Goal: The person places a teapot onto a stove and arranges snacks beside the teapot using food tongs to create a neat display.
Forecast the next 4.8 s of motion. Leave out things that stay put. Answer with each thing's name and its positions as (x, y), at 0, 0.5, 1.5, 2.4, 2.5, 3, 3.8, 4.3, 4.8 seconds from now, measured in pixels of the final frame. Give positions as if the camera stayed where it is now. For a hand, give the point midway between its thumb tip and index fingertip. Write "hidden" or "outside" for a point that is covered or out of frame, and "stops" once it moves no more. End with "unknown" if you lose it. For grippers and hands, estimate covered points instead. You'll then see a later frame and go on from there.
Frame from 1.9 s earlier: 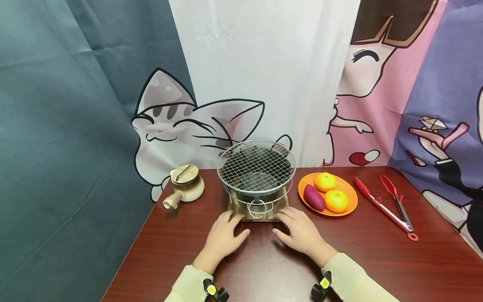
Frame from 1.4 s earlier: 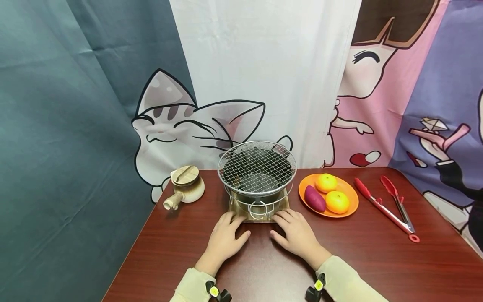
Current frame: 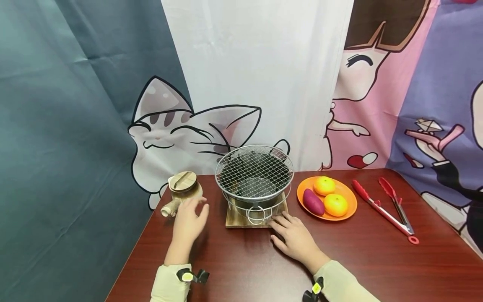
ceramic teapot with wooden lid: (185, 190) (185, 190) (186, 191) (186, 191) (185, 190) (186, 190) (187, 177) (188, 165) (192, 156)
left hand: (205, 204) (179, 197) (172, 202) (173, 205) (173, 205) (174, 204) (172, 190) (173, 178) (176, 169)

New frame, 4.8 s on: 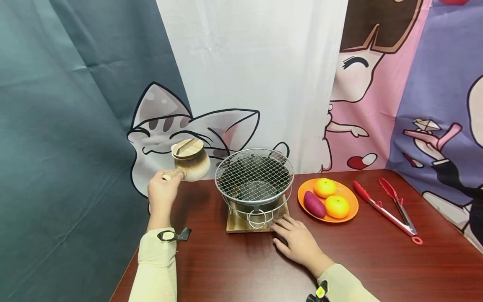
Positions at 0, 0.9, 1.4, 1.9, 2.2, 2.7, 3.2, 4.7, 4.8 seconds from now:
ceramic teapot with wooden lid: (191, 160) (210, 146) (222, 141) (231, 140) (233, 141) (236, 144) (237, 147) stops
left hand: (175, 173) (194, 157) (206, 152) (213, 150) (216, 151) (219, 154) stops

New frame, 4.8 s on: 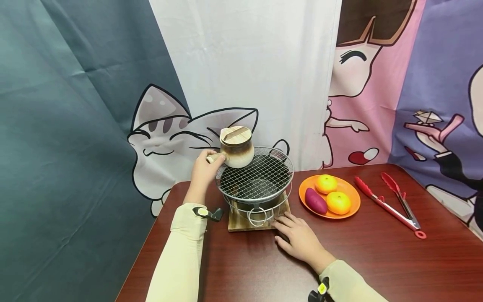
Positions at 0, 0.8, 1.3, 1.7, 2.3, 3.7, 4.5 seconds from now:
left hand: (219, 155) (208, 160) (208, 175) (211, 191) (227, 210) (257, 230) (256, 233)

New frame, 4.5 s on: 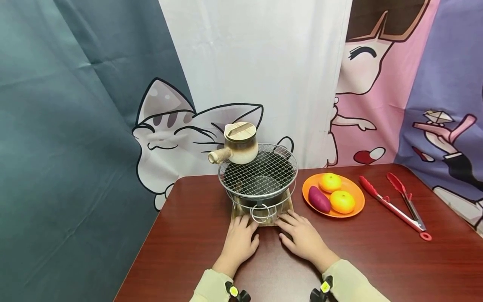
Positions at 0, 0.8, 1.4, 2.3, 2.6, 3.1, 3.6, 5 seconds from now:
red and steel food tongs: (398, 204) (398, 204) (398, 204) (398, 204) (400, 206) (403, 204) (406, 197) (398, 221)
right hand: (277, 230) (311, 215) (374, 189) (405, 210) (405, 210) (410, 209) (415, 201) (398, 218)

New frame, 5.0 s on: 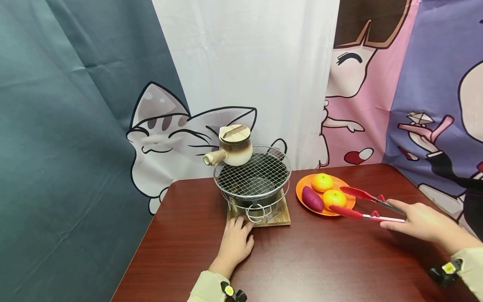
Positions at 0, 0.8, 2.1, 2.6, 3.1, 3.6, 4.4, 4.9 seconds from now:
red and steel food tongs: (385, 211) (382, 211) (381, 186) (373, 172) (358, 157) (338, 154) (315, 155) (306, 156)
orange tangerine: (334, 200) (335, 200) (331, 177) (322, 165) (310, 151) (293, 148) (276, 149) (268, 151)
right hand: (387, 214) (384, 214) (384, 189) (374, 173) (359, 160) (338, 155) (316, 155) (306, 156)

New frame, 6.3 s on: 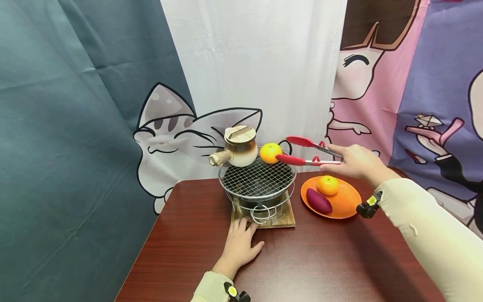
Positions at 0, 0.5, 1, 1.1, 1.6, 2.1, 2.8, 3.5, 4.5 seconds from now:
red and steel food tongs: (325, 157) (351, 164) (364, 176) (365, 180) (361, 192) (358, 197) (358, 195) (362, 190) (352, 167)
orange tangerine: (328, 185) (328, 185) (328, 185) (328, 185) (328, 185) (328, 185) (329, 185) (332, 179) (314, 159)
right hand: (324, 156) (352, 165) (367, 178) (367, 182) (364, 194) (360, 199) (360, 198) (364, 191) (352, 169)

